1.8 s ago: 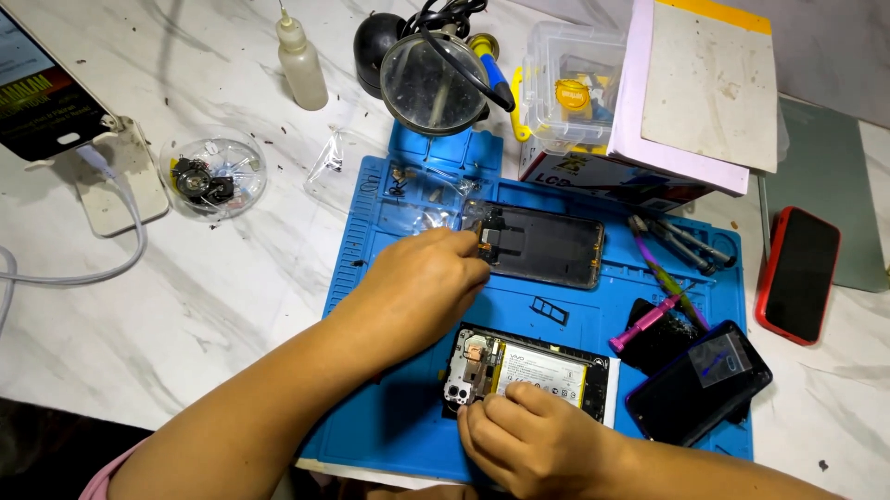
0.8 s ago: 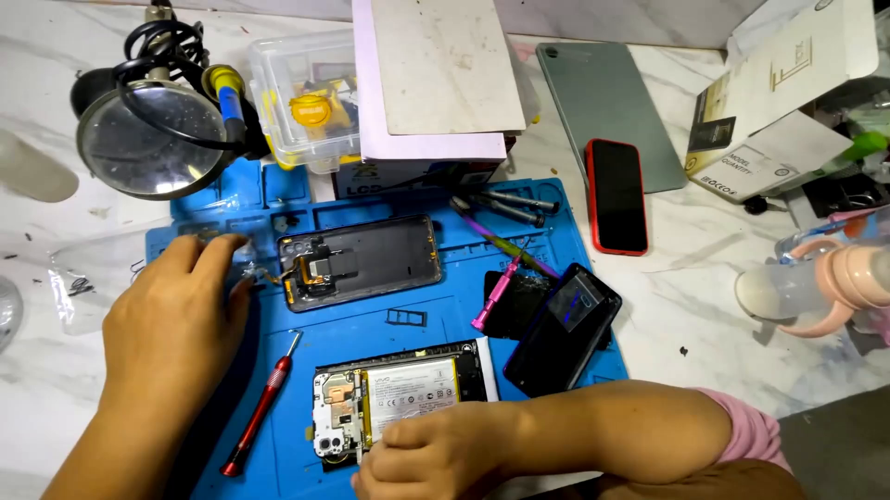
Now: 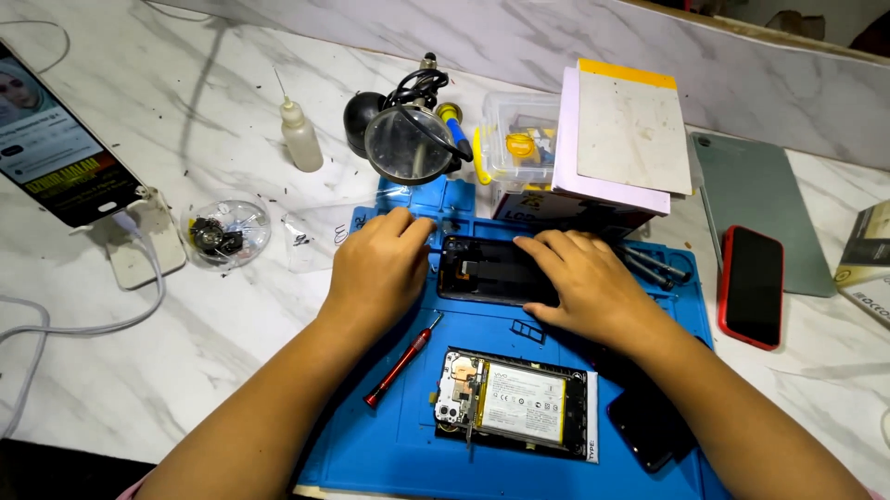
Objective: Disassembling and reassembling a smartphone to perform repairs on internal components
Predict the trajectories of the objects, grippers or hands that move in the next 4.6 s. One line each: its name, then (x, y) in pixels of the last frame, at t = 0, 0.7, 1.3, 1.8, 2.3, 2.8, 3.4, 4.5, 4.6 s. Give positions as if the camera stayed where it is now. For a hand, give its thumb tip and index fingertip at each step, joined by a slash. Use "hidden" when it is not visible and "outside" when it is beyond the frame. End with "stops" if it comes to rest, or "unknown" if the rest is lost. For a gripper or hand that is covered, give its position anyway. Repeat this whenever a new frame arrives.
blue phone back cover with black interior: (501, 271) (510, 303) (511, 337) (505, 334) (507, 336) (508, 337) (532, 351) (519, 351) (516, 349)
left hand: (418, 249)/(427, 234) (493, 294)/(492, 267) (506, 318)/(512, 291) (502, 315)/(510, 292) (505, 320)/(507, 312) (509, 323)/(508, 319) (507, 392)/(495, 408) (504, 315)/(523, 307) (502, 313)/(520, 307)
right hand: (529, 307)/(521, 243) (552, 328)/(551, 310) (518, 322)/(505, 295) (515, 322)/(501, 296) (517, 331)/(504, 313) (519, 333)/(509, 319) (545, 407)/(542, 416) (543, 335)/(525, 296) (540, 333)/(522, 298)

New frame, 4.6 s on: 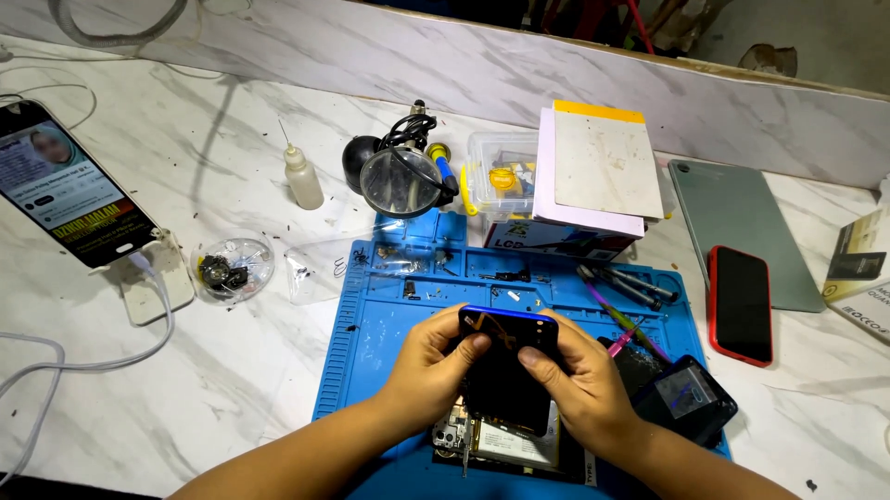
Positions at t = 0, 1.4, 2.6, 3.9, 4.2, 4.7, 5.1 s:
blue phone back cover with black interior: (506, 369) (403, 275) (375, 269) (375, 260) (397, 264) (412, 264) (453, 303)
red precision screwdriver: hidden (396, 395) (396, 395) (396, 395) (396, 395) (424, 384) (454, 393)
pink precision screwdriver: (620, 343) (620, 343) (607, 358) (601, 297) (617, 304) stops
left hand: (489, 334)/(507, 328) (367, 240)/(377, 232) (335, 228)/(345, 236) (328, 227)/(341, 220) (349, 228)/(355, 213) (358, 222)/(374, 223) (411, 247)/(429, 246)
right hand: (526, 353)/(508, 320) (719, 303)/(699, 290) (632, 342)/(623, 337) (614, 310)/(610, 293) (467, 376)/(445, 373) (467, 367)/(433, 357) unknown

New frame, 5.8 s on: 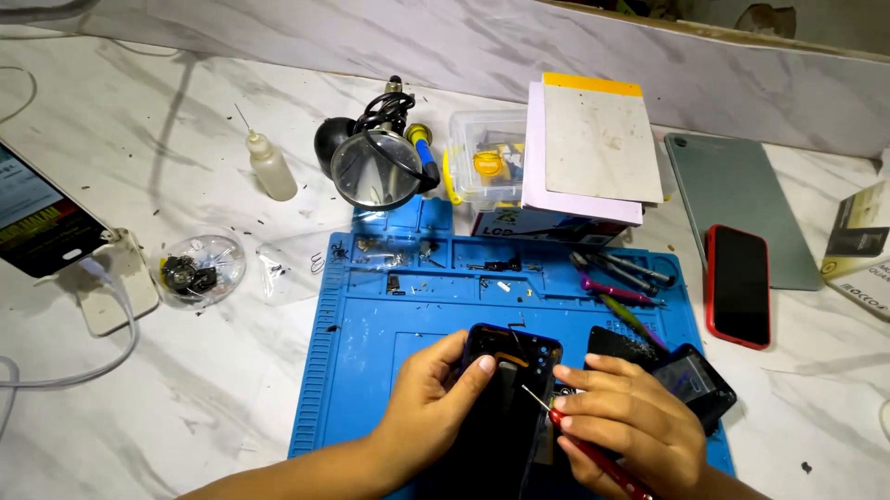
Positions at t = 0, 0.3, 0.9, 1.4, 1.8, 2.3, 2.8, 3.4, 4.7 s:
red precision screwdriver: (591, 450) (591, 449) (576, 443) (591, 435) (591, 458) (623, 450) (628, 451) (619, 441) (597, 451)
left hand: (490, 360)/(506, 355) (496, 364)/(505, 372) (503, 373)/(502, 384) (504, 368)/(527, 357) (510, 390)/(508, 395) (504, 370)/(528, 363) (506, 370)/(526, 363) (498, 361)/(516, 356) (507, 381)/(502, 393)
right hand: (561, 434)/(562, 427) (561, 432)/(562, 424) (567, 444)/(554, 438) (581, 436)/(571, 432) (571, 443)/(554, 447) (577, 438)/(571, 435) (572, 433)/(576, 437) (565, 419)/(572, 421) (574, 443)/(564, 444)

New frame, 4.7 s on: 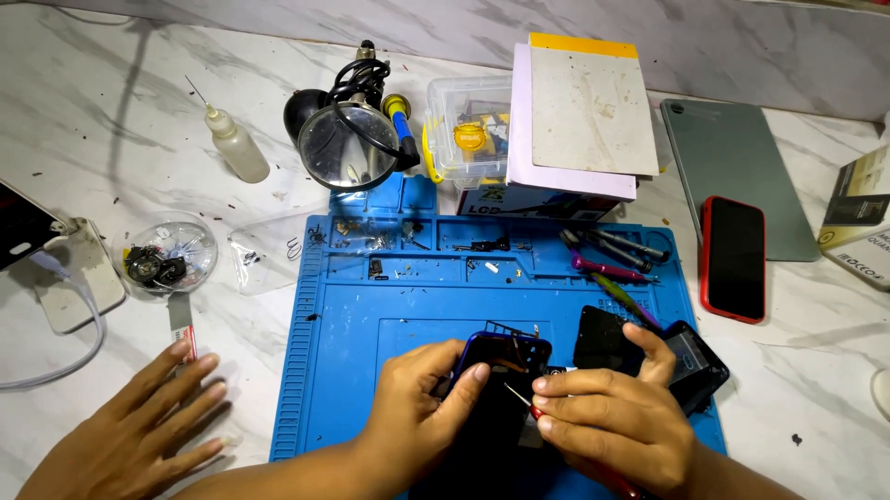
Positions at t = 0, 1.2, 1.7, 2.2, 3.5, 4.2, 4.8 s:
blue phone back cover with black interior: (487, 414) (484, 410) (487, 414) (488, 414) (473, 396) (476, 402) (475, 404)
red precision screwdriver: (573, 444) (579, 431) (572, 438) (578, 440) (591, 397) (560, 383) (559, 387)
left hand: (482, 369)/(479, 382) (481, 357)/(505, 346) (483, 362)/(508, 349) (482, 362)/(504, 353) (458, 334)/(479, 321) (469, 347)/(489, 357) (461, 347)/(481, 367)
right hand: (551, 435)/(541, 435) (571, 420)/(553, 430) (573, 418)/(554, 443) (574, 429)/(557, 444) (627, 422)/(551, 371) (546, 395)/(550, 375) (547, 400)/(552, 384)

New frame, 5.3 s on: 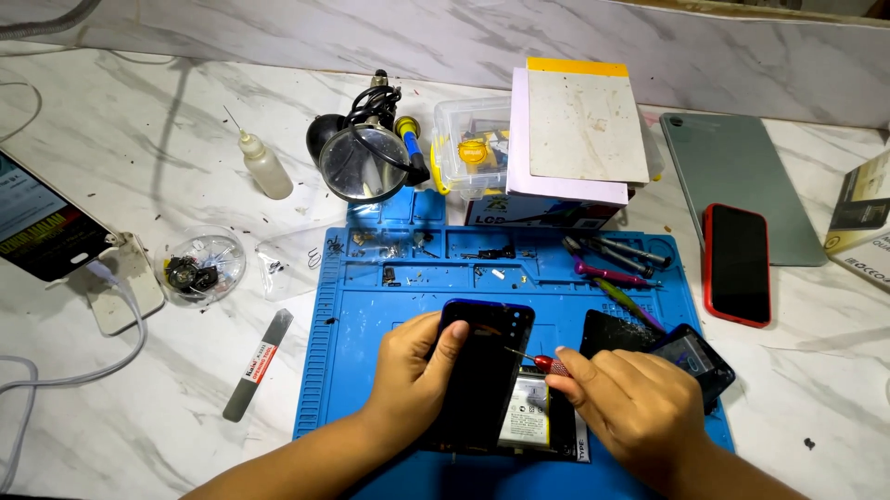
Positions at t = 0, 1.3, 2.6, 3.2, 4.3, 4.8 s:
blue phone back cover with black interior: (477, 376) (479, 392) (477, 394) (481, 392) (485, 396) (487, 389)
red precision screwdriver: (563, 371) (552, 381) stops
left hand: (462, 325)/(472, 345) (473, 333)/(466, 370) (473, 334)/(463, 372) (470, 335)/(458, 373) (472, 340)/(481, 371) (474, 347)/(495, 356)
right hand: (549, 380)/(562, 355) (542, 392)/(552, 374) (534, 388)/(543, 363) stops

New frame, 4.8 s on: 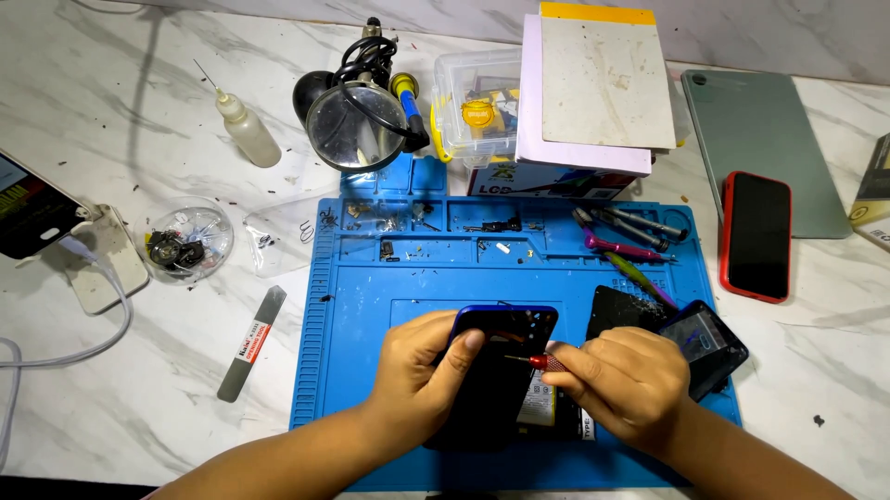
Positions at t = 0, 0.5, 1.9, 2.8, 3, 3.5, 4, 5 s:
blue phone back cover with black interior: (491, 378) (493, 375) (481, 362) (546, 374) (548, 384) (551, 384) (537, 379) (511, 358)
red precision screwdriver: (559, 365) (570, 371) (568, 348) (584, 376) (583, 389) (585, 391) (564, 429) (599, 368)
left hand: (477, 334)/(500, 341) (471, 341)/(500, 341) (459, 309)/(476, 328) (523, 394)/(539, 350) (536, 421)/(542, 351) (528, 415)/(543, 354) (503, 364)/(522, 358) (498, 351)/(502, 336)
right hand: (548, 375)/(554, 352) (552, 381)/(548, 361) (556, 360)/(556, 339) (557, 366)/(563, 331) (564, 368)/(568, 346) (572, 366)/(570, 356) (561, 423)/(544, 372) (586, 382)/(573, 348)

